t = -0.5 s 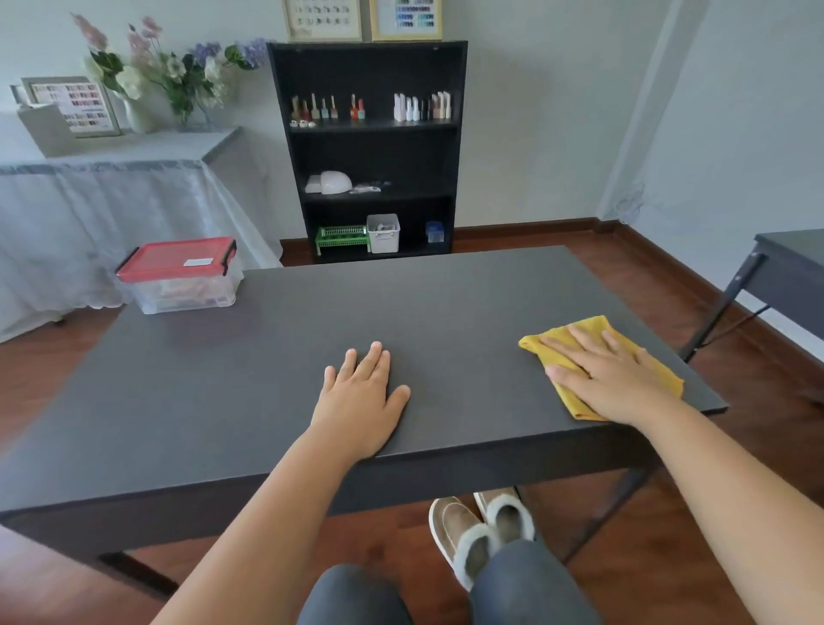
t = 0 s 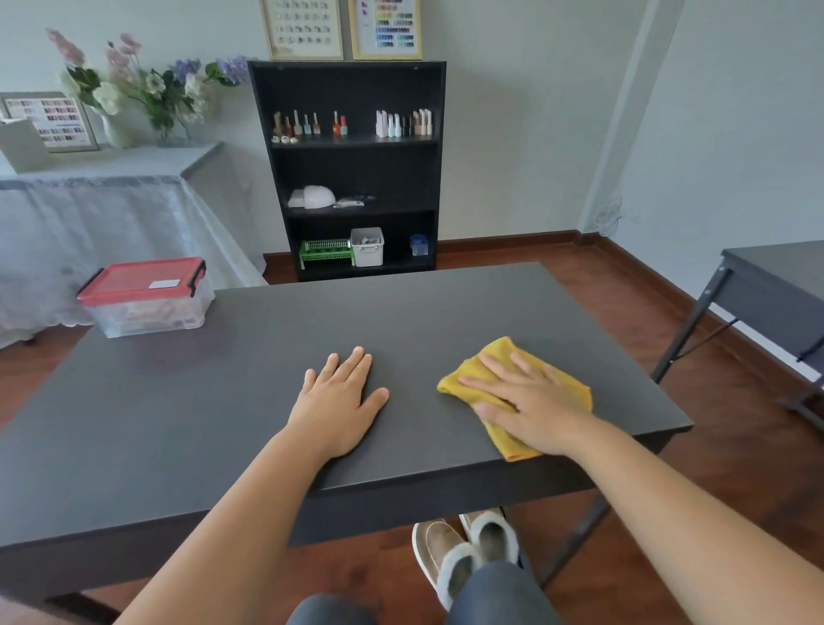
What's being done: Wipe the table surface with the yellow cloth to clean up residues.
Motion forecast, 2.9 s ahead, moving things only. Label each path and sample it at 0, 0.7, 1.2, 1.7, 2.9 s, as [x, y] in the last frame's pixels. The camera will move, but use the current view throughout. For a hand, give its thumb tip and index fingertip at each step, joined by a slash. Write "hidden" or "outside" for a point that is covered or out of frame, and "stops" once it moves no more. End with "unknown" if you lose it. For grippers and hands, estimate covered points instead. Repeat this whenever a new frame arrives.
yellow cloth: [515, 396] [454, 324] [419, 297] [533, 291] [588, 368]
left hand: [382, 387]/[366, 351] [364, 360]/[347, 329] [342, 337]/[327, 312] [342, 335]/[327, 309] [334, 396]/[313, 360]
right hand: [478, 401]/[463, 375] [422, 321]/[412, 302] [391, 294]/[382, 280] [492, 289]/[496, 271] [536, 362]/[539, 332]

